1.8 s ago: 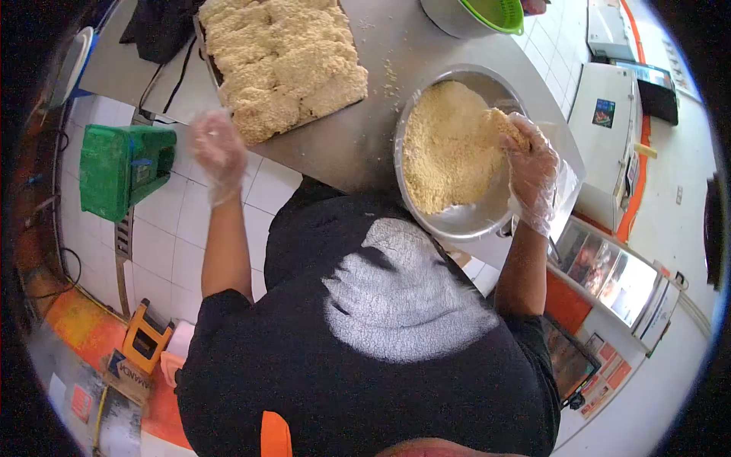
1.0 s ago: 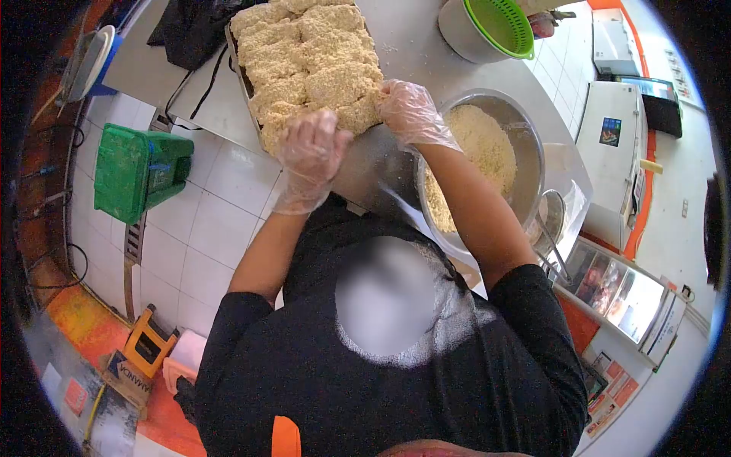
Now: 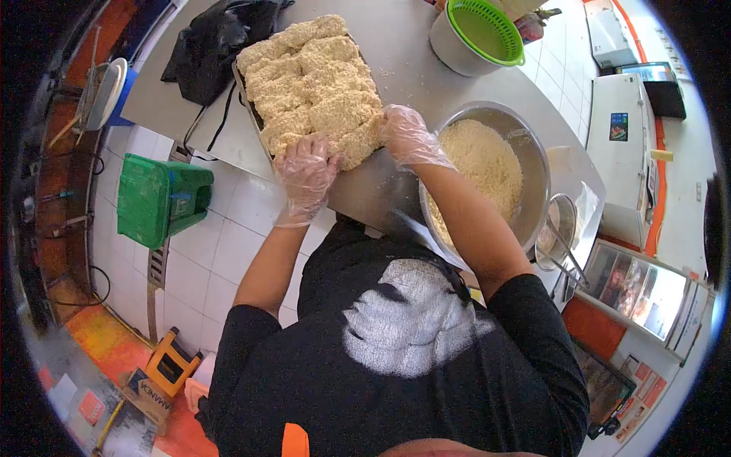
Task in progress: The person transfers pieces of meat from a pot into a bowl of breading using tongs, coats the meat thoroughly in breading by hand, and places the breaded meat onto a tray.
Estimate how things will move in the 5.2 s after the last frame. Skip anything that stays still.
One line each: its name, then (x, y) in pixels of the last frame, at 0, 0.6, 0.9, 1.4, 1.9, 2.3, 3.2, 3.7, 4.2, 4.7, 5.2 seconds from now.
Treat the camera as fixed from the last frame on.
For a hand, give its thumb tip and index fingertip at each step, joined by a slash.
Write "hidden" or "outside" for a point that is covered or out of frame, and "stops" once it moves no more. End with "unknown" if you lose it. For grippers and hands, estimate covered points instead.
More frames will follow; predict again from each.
metal tongs: (565, 248) (565, 248) (565, 248) (565, 248) (565, 248) (565, 248) (553, 239) (562, 257) (580, 244) (557, 258) (577, 243)
tray of breaded meat: (310, 94) (310, 94) (310, 94) (310, 94) (316, 102) (319, 101) (343, 112) stops
piece of meat: (356, 139) (353, 137) (359, 135) (357, 132) (387, 132) stops
left hand: (340, 156)/(324, 138) (327, 144)/(323, 121) (360, 164)/(360, 127) (350, 152)/(352, 122) (257, 134)/(245, 129) (282, 150)/(284, 151) (430, 174)/(418, 151) (454, 160)/(427, 144) (474, 191)/(461, 179) (459, 187)/(443, 173) (462, 175)/(446, 162)
right hand: (382, 125)/(384, 123) (383, 123)/(385, 121) (383, 126)/(390, 109) (361, 116)/(387, 94) (502, 185)/(520, 165) (481, 271)/(488, 258) (572, 254)/(572, 245) (567, 267)/(571, 257) (588, 272)/(589, 262) (570, 277)/(571, 267) (581, 270)/(583, 260)

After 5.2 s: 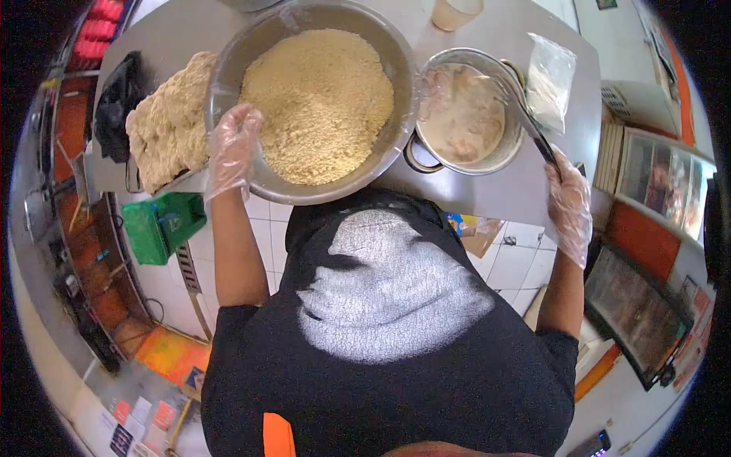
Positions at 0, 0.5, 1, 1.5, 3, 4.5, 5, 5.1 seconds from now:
metal tongs: (529, 121) (537, 119) (540, 118) (504, 157) (487, 125) (480, 137) stops
large steel bowl of breading: (312, 103) (312, 103) (312, 103) (312, 103) (312, 103) (297, 99) (306, 100) (303, 98)
piece of meat: hidden (477, 81) (492, 86) (453, 134) (283, 96) hidden hidden hidden
left hand: (256, 114)/(249, 109) (251, 114)/(245, 111) (251, 113)/(246, 107) (257, 114)/(253, 108) (232, 76)/(231, 74) (258, 190)/(249, 170) (255, 185)/(253, 178) (254, 185)/(252, 180)
right hand: (549, 167)/(552, 148) (556, 168)/(561, 150) (560, 167)/(565, 151) (537, 200)/(538, 181) (444, 109)/(450, 69) (280, 115)/(286, 121) (287, 90)/(297, 94) (284, 92)/(291, 98)

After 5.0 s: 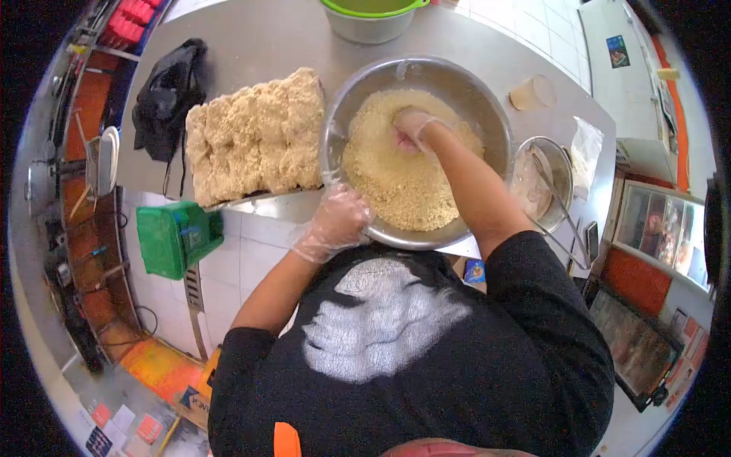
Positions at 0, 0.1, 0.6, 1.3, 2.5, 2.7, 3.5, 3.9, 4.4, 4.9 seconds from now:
piece of meat: hidden hidden (397, 140) (379, 147) hidden hidden (417, 136) (437, 128) (435, 126) (401, 112)
left hand: (362, 224)/(362, 217) (361, 224)/(361, 219) (361, 226)/(362, 220) (363, 224)/(362, 222) (359, 216)/(356, 213) (363, 227)/(358, 211) (209, 227)/(199, 220) (185, 213)/(181, 209) (183, 206)/(181, 203) (180, 210)/(189, 194)
right hand: (397, 137)/(405, 143) (393, 138)/(398, 146) (399, 156)/(411, 135) (435, 149)/(443, 138) (403, 140)/(405, 151) (402, 142)/(401, 142) (422, 130)/(420, 110) (445, 129)/(450, 110) (436, 123)/(449, 93) (397, 108)/(402, 88)

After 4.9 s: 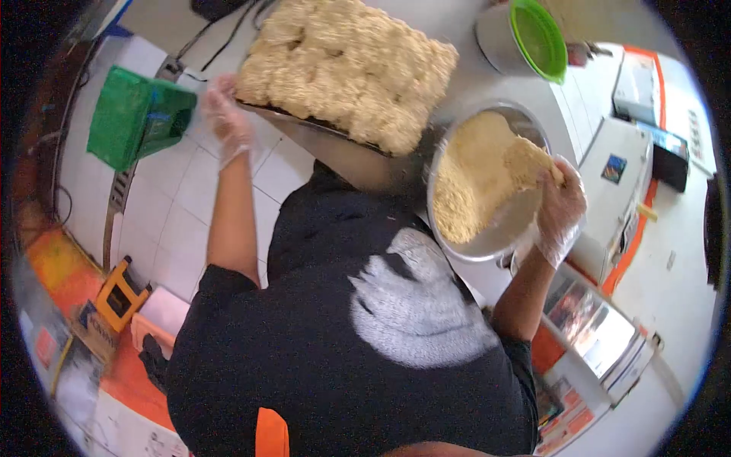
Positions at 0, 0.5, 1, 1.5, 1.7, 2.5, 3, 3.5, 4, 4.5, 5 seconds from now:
metal tongs: (548, 282) (548, 282) (548, 282) (548, 282) (548, 282) (543, 272) (545, 282) (559, 277) (547, 267) (560, 268) (533, 266)
piece of meat: (528, 163) (290, 72) (269, 61) (267, 68) stops
left hand: (209, 87)/(225, 73) (201, 94)/(235, 56) (237, 74)/(239, 60) (243, 71)/(235, 60) (240, 75)/(234, 62) (485, 179)/(479, 138) (423, 106)/(437, 95) (495, 168)/(467, 148) (496, 165)/(470, 152) (497, 172)/(474, 158) (495, 172)/(473, 152)
right hand: (543, 169)/(552, 159) (303, 57)/(302, 35) (274, 38)/(281, 17) (493, 149)/(510, 124) (505, 196)/(519, 173) (533, 277)/(550, 266) (542, 295)/(550, 288) (555, 301)/(558, 294) (548, 285)/(555, 277) (557, 296)/(560, 288) (538, 295)/(541, 285)

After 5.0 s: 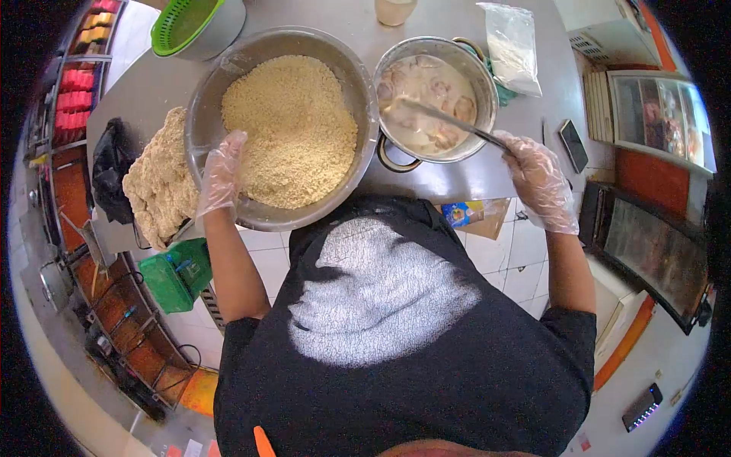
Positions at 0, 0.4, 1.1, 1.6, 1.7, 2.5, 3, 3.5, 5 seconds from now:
metal tongs: (459, 123) (476, 104) (504, 96) (480, 138) (501, 122) (361, 91) (437, 114) (457, 121) (457, 121)
piece of meat: hidden (419, 80) (463, 57) (429, 114) (458, 86) (295, 114) (283, 122) (283, 122) hidden
left hand: (242, 134)/(241, 134) (232, 135)/(230, 134) (300, 207)/(292, 209) (321, 196)/(326, 196) (326, 193)/(332, 191) (222, 144)/(215, 138) (221, 126)/(210, 123) (217, 98)/(239, 106) (250, 191)/(246, 182)
right hand: (512, 153)/(502, 136) (516, 147)/(514, 128) (528, 148)/(530, 128) (511, 182)/(512, 161) (522, 167)/(524, 147) (421, 135)/(413, 90) (452, 141)/(453, 101) (264, 85)/(264, 62) (276, 110)/(282, 120)

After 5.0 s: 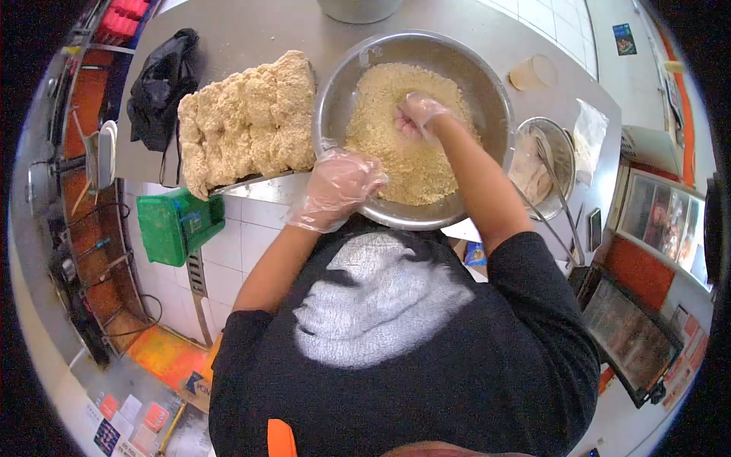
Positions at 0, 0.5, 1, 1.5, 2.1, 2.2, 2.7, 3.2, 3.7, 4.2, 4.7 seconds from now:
piece of meat: hidden hidden (410, 105) (387, 116) hidden hidden hidden (380, 95) (371, 108) (255, 117) (187, 183)
left hand: (382, 180)/(374, 168) (382, 176)/(369, 167) (379, 172)/(370, 161) (378, 169)/(369, 161) (376, 169)/(366, 161) (377, 172)/(367, 163) (337, 182)/(334, 170) (236, 211)/(235, 204) (189, 220)/(196, 208) (196, 210)/(193, 203) (201, 205)/(202, 192)
right hand: (399, 109)/(401, 120) (410, 84)/(411, 89) (426, 119)/(420, 97) (448, 120)/(447, 111) (378, 116)/(384, 126) (375, 105)/(381, 116) (390, 80)/(388, 76) (400, 113)/(406, 95) (426, 86)/(438, 67) (313, 78)/(325, 55) (199, 157)/(204, 132)

